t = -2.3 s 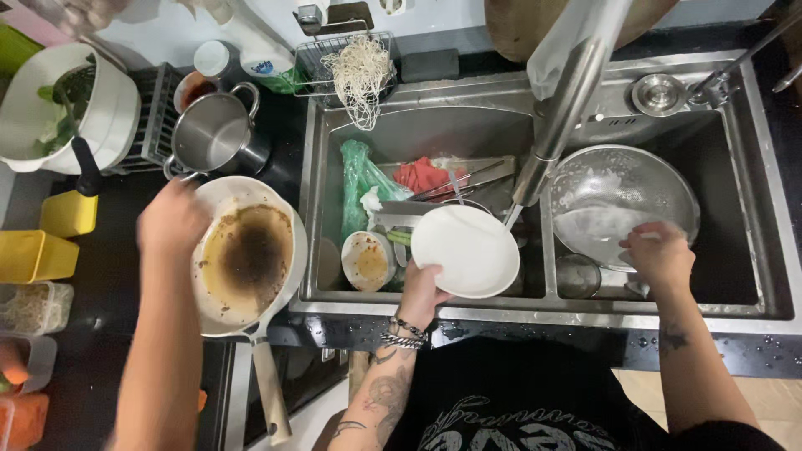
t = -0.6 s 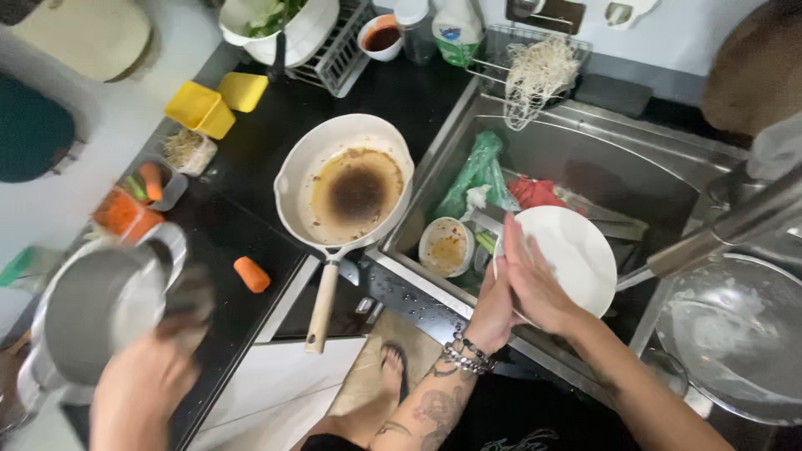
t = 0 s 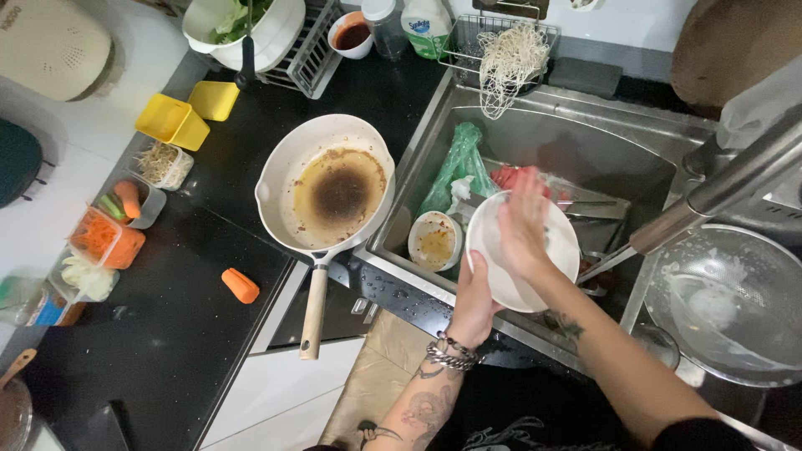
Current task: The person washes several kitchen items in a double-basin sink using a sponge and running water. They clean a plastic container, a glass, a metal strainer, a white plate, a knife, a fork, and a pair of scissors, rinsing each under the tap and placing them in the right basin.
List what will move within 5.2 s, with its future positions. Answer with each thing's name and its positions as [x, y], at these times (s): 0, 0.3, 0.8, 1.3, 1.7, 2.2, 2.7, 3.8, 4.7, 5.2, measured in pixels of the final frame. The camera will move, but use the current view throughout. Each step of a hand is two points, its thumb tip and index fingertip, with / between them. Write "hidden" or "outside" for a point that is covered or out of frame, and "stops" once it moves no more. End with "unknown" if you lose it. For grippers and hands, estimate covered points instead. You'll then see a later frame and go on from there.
white plate: [523, 251] [500, 225] [484, 221] [483, 181] [502, 230] [485, 222] [478, 231] [758, 333] [753, 317] [738, 312]
grey soapy sponge cloth: [541, 225] [535, 219] [525, 209] [539, 253] [491, 205] [514, 207] [495, 270] hidden hidden hidden
left hand: [473, 253]/[484, 243] [450, 234]/[465, 221] [436, 227]/[449, 221] [442, 208]/[442, 189] [456, 228]/[466, 224] [437, 216]/[456, 209] [429, 230]/[453, 220] [524, 280]/[527, 280] [544, 274]/[546, 278] [588, 252]/[579, 259]
right hand: [499, 204]/[521, 172] [474, 264]/[459, 231] [504, 207]/[532, 180] [536, 233]/[527, 234] [473, 200]/[496, 174] [484, 224]/[504, 189] [487, 268]/[489, 266] [762, 390]/[774, 388] [775, 339]/outside [774, 341]/outside

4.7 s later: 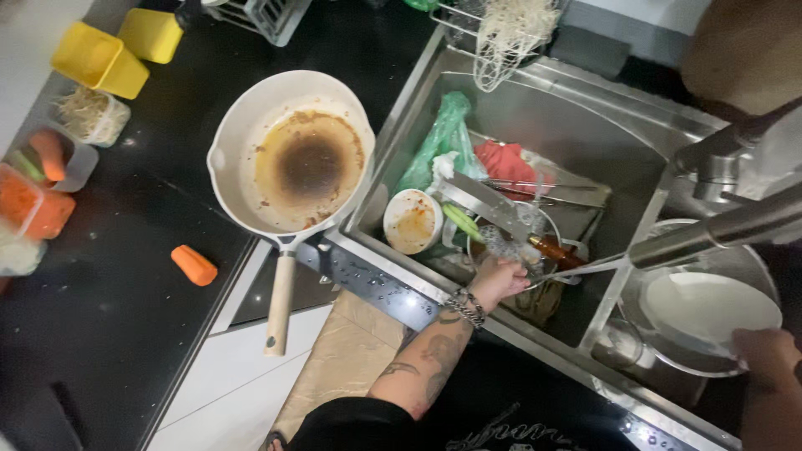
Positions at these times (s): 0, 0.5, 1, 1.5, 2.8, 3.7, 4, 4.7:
white plate: [710, 311] [698, 304] [700, 297] stops
grey soapy sponge cloth: hidden hidden hidden [632, 315] [486, 240] [568, 180] [502, 222] [483, 235]
cleaver with wooden handle: [508, 219] [508, 219] [502, 213] [490, 224] [514, 205] [473, 221] [446, 203] [490, 194]
left hand: [523, 262]/[524, 264] [568, 240]/[558, 247] [565, 225]/[563, 230] [500, 253]/[498, 261] [455, 236]/[458, 265] [398, 237]/[396, 272] [418, 216]/[423, 213] [444, 233]/[438, 237]
right hand: [727, 331]/[755, 343] [726, 333]/[750, 349] [709, 303]/[710, 312] [656, 310]/[644, 301] [492, 225]/[485, 220] [576, 177]/[567, 168] [526, 212]/[510, 200] [473, 221]/[483, 228]

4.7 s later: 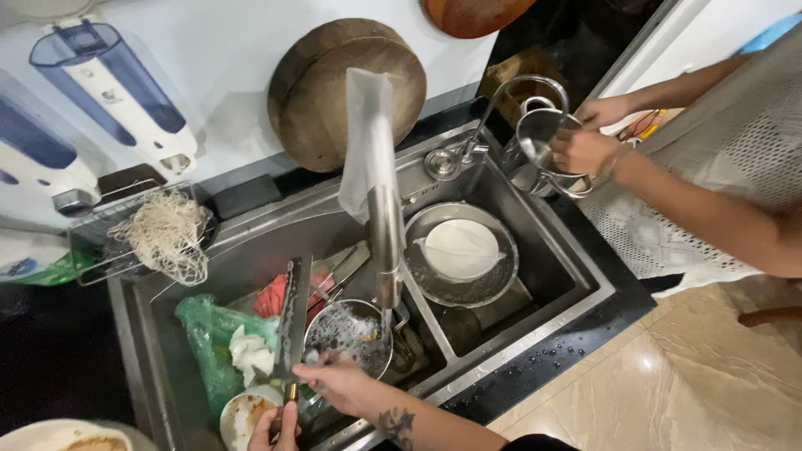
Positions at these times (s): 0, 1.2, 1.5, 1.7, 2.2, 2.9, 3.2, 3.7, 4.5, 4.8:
grey soapy sponge cloth: [320, 367] [302, 349] [299, 324] [299, 276] [292, 316] [296, 364] [280, 359] [312, 269] [313, 329] [290, 348]
cleaver with wooden handle: [293, 332] [294, 303] [287, 315] [282, 354] [272, 335] [255, 334] [254, 326] [268, 341] [265, 318] [251, 337]
left hand: [293, 401]/[293, 407] [313, 398]/[301, 395] [303, 411]/[287, 411] [301, 439]/[285, 441] [291, 426]/[278, 432] [273, 417]/[270, 418] [282, 406]/[269, 410] [278, 438]/[262, 432] [268, 410]/[282, 409] [248, 406]/[278, 412]
right hand: [300, 368]/[315, 361] [292, 355]/[297, 343] [280, 331]/[302, 319] [289, 269]/[310, 267] [280, 322]/[274, 323] [286, 361]/[271, 357] [279, 367]/[278, 349] [294, 268]/[298, 265] [324, 304]/[297, 318] [279, 337]/[274, 338]

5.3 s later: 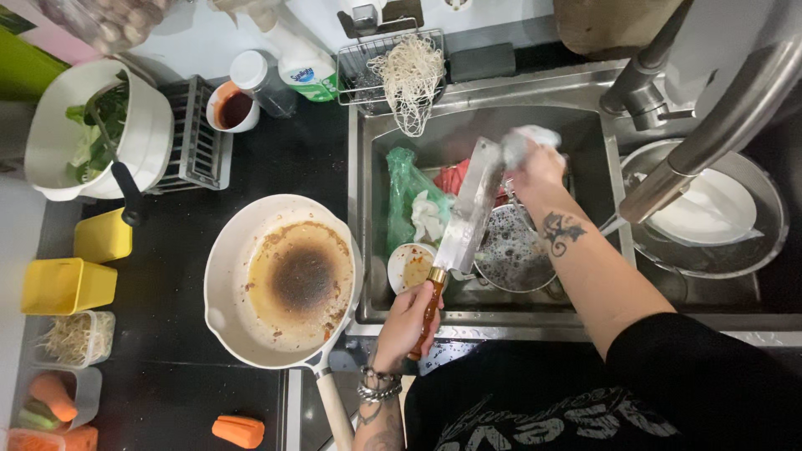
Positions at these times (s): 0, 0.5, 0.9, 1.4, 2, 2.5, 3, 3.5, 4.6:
grey soapy sponge cloth: [529, 143] [479, 259] [463, 254] [491, 258] [631, 267] hidden hidden hidden outside
cleaver with wooden handle: [464, 223] [464, 200] [528, 197] [516, 197] [598, 213] [758, 198] [732, 202] [727, 203] [749, 203]
left hand: [426, 282]/[440, 305] [455, 252]/[454, 257] [444, 259]/[446, 259] [469, 230]/[479, 233] [539, 223]/[537, 231] [606, 213]/[610, 220] [510, 216]/[508, 213] [502, 219]/[486, 204] [480, 198]/[464, 199]
right hand: [525, 140]/[521, 134] [496, 234]/[475, 237] [464, 233]/[450, 241] [480, 271]/[482, 260] [611, 278]/[627, 262] [773, 271]/[789, 257] [783, 261]/[797, 245] [770, 255]/[774, 240] outside/[789, 248]

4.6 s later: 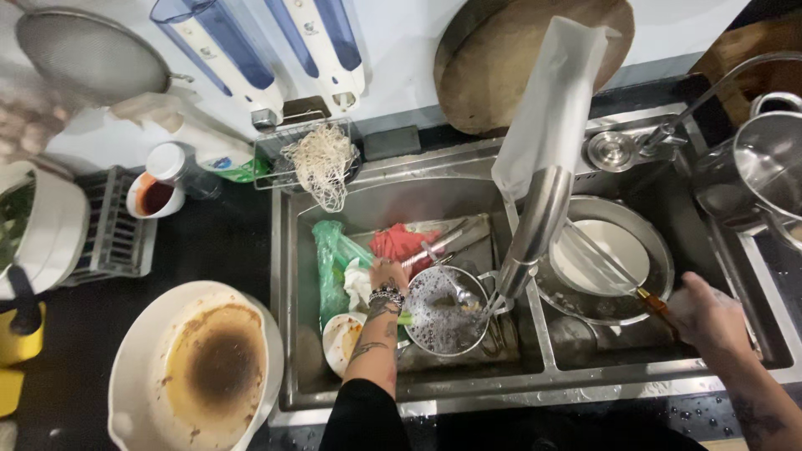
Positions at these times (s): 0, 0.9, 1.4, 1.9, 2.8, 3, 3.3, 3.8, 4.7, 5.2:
grey soapy sponge cloth: [702, 298] [591, 297] [602, 304] [582, 248] [535, 307] [554, 290] [577, 253] [606, 268] [602, 298] [580, 311]
cleaver with wooden handle: [612, 269] [746, 318] stops
metal tongs: [430, 251] [665, 321] [750, 302] outside [693, 299] [707, 306] [713, 347] [745, 370] [716, 298] [707, 267]
left hand: [410, 262]/[397, 262] [506, 322]/[510, 327] [577, 302]/[564, 306] [546, 334]/[534, 339] [535, 312]/[535, 323] [539, 317]/[535, 331] [508, 354]/[507, 373] [538, 360]/[529, 359] [550, 311]/[549, 318] [591, 309]/[575, 282]
right hand: [692, 284]/[678, 294] [618, 284]/[582, 279] [580, 301]/[562, 286] [580, 237]/[563, 230] [549, 291]/[532, 281] [550, 273]/[546, 263] [588, 231]/[584, 223] [630, 253]/[609, 251] [621, 275]/[607, 280] [559, 290]/[540, 289]

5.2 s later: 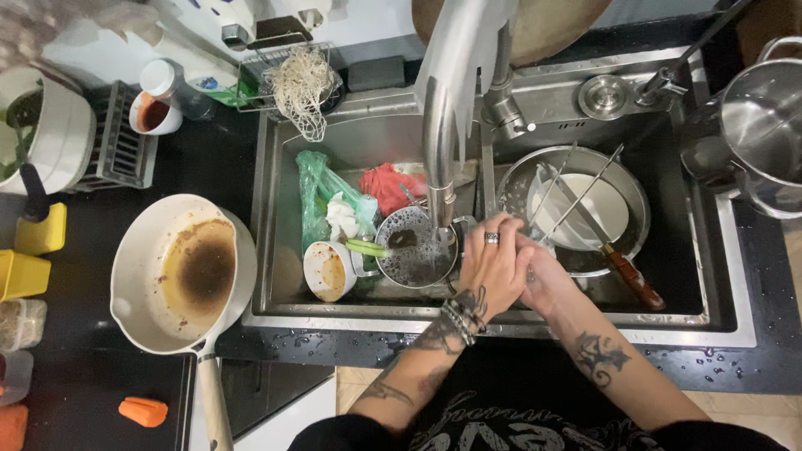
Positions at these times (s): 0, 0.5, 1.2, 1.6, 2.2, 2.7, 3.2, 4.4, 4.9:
grey soapy sponge cloth: [533, 257] [580, 259] [622, 278] [639, 279] [640, 264] [632, 265] [628, 263] [596, 261] [560, 248]
metal tongs: [570, 194] [579, 219] [602, 225] [595, 220] [588, 214] [587, 213] [586, 212] [592, 216] [592, 216]
left hand: [528, 250]/[518, 224] [469, 257]/[466, 250] [434, 239]/[439, 230] [438, 252]/[435, 246] [439, 246]/[435, 239] [444, 258]/[427, 265] [440, 251]/[431, 273] [463, 239]/[439, 255] [466, 241]/[459, 233]
right hand: [516, 235]/[499, 233] [576, 242]/[559, 247] [594, 277]/[626, 273] [617, 277]/[650, 286] [614, 265]/[638, 276] [606, 265]/[619, 269] [604, 262]/[610, 268] [572, 255]/[574, 264] [597, 224]/[545, 232]

